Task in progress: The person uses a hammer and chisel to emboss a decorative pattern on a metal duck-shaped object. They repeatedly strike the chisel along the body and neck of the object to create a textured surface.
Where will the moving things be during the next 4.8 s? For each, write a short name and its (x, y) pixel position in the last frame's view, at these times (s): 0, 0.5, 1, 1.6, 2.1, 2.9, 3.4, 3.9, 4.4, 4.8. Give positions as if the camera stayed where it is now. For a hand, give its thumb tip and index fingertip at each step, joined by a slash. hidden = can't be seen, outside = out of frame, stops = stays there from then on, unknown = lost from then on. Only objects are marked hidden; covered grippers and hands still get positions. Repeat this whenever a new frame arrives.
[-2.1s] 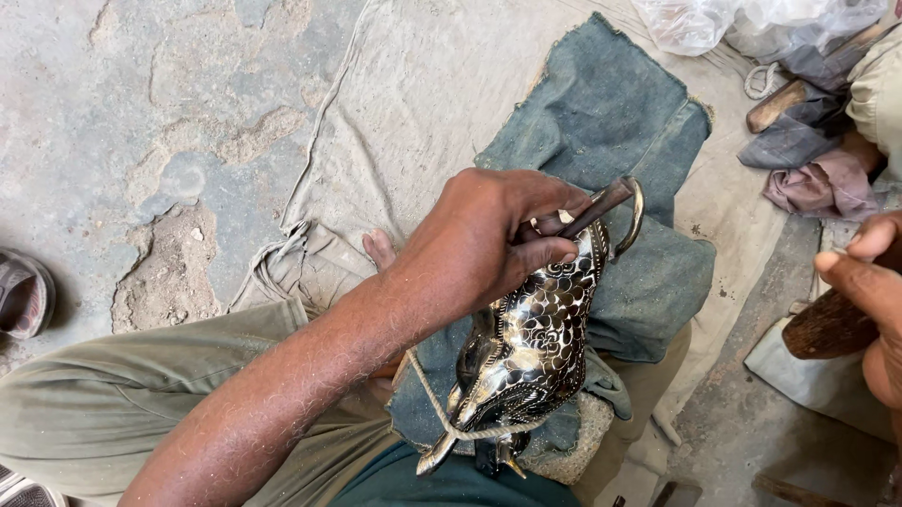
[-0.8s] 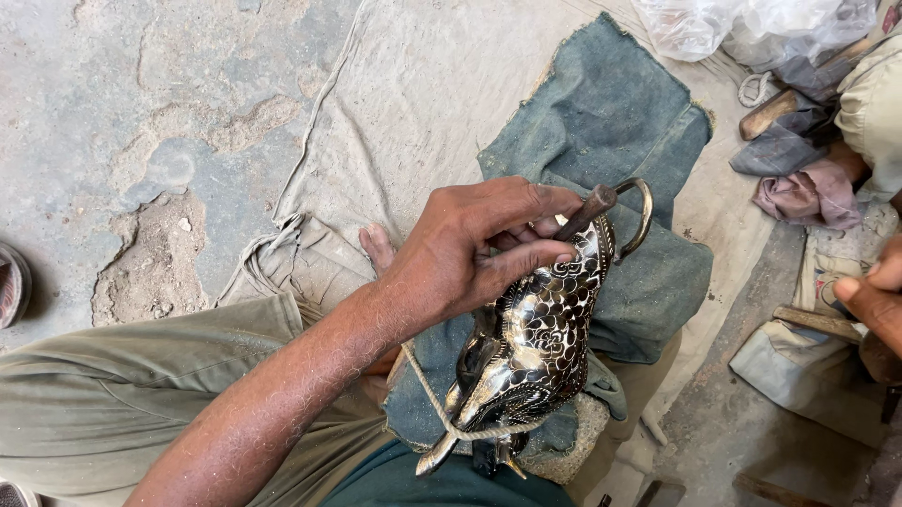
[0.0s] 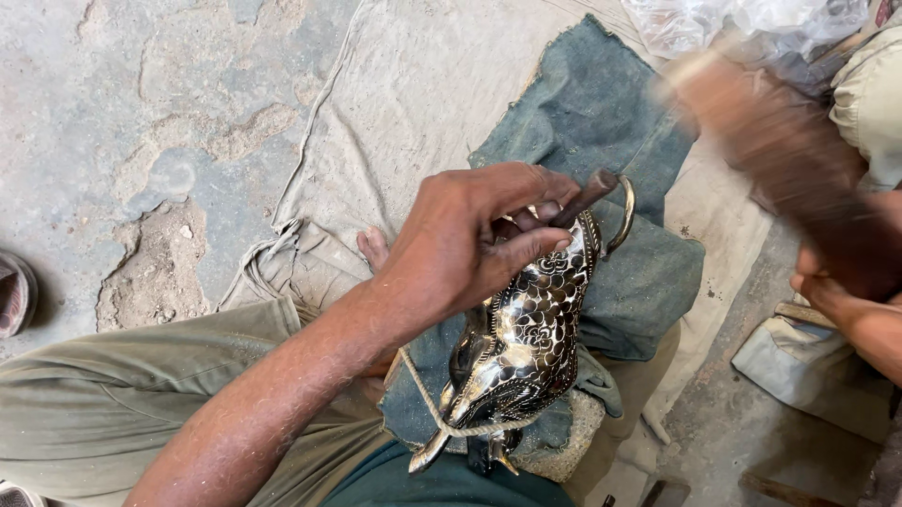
dark metal chisel: (582, 201) (580, 217) (581, 218) (580, 267) (500, 392) outside outside outside stops
wooden mallet stick: (789, 166) outside (875, 131) (796, 210) (683, 431) outside (838, 462) (779, 490) outside outside
left hand: (565, 245)/(571, 195) (560, 263)/(576, 206) (561, 267)/(579, 207) (558, 297)/(572, 245) (506, 456)/(507, 391) outside outside outside outside outside
right hand: (813, 260)/(833, 262) (844, 270)/(867, 260) (867, 273)/(889, 257) (805, 330)/(816, 310) (631, 462)/(647, 436) outside outside outside outside outside

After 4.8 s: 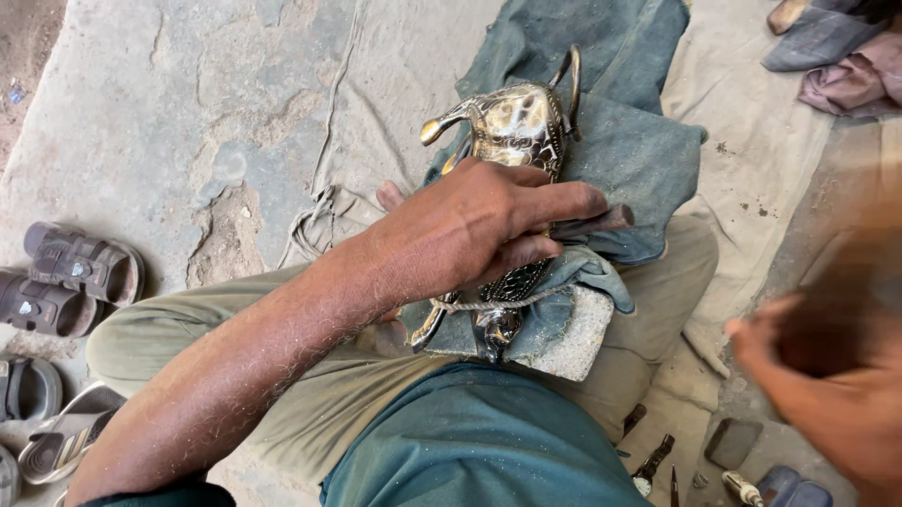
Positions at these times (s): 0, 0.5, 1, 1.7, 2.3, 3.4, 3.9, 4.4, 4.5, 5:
dark metal chisel: (593, 223) (580, 217) (574, 213) (578, 207) (579, 208) (563, 200) (558, 173) (567, 188) (564, 174) (541, 176)
wooden mallet stick: (853, 289) (775, 281) (740, 275) (817, 272) (822, 278) (740, 265) (793, 310) (751, 257) (847, 342) (873, 188)
left hand: (567, 255)/(602, 207) (552, 246)/(592, 200) (541, 242)/(583, 196) (548, 237)/(607, 188) (545, 235)/(609, 192) (529, 234)/(574, 182) (532, 214)/(564, 160) (541, 219)/(576, 168) (537, 216)/(564, 165) (512, 221)/(541, 165)
right hand: (731, 339)/(754, 329) (717, 332)/(748, 330) (707, 331)/(738, 311) (697, 331)/(725, 317) (705, 327)/(728, 302) (743, 321)/(764, 321) (766, 305)/(799, 279) (773, 335)/(792, 293) (773, 343)/(768, 308) (795, 309)/(799, 279)

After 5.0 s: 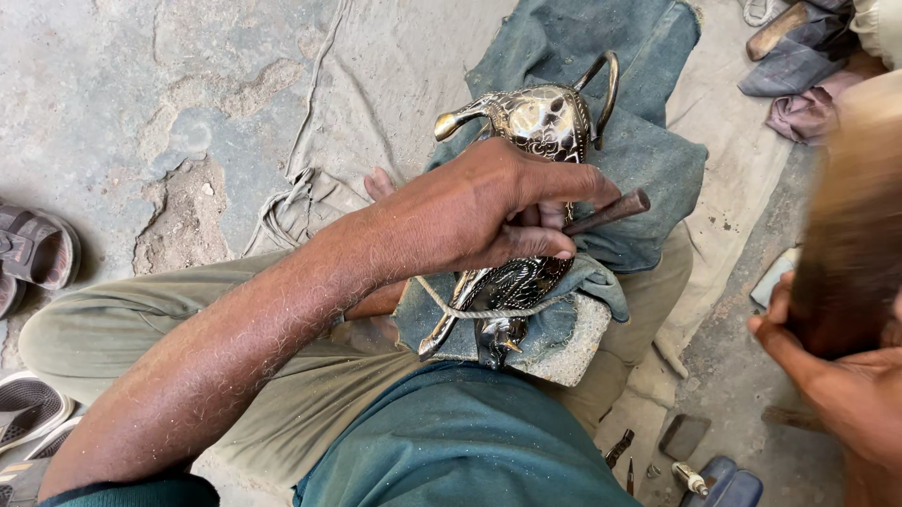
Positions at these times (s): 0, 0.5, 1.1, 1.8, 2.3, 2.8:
dark metal chisel: (607, 214) (604, 213) (606, 218) (610, 216) (612, 221) (595, 229)
wooden mallet stick: (853, 232) (870, 267) (860, 323) (829, 355) (866, 258) (760, 269)
right hand: (777, 333)/(782, 306) (827, 312)/(809, 300) (821, 321)/(819, 325) (794, 322)/(818, 305) (766, 315)/(788, 292) (810, 328)/(825, 323)

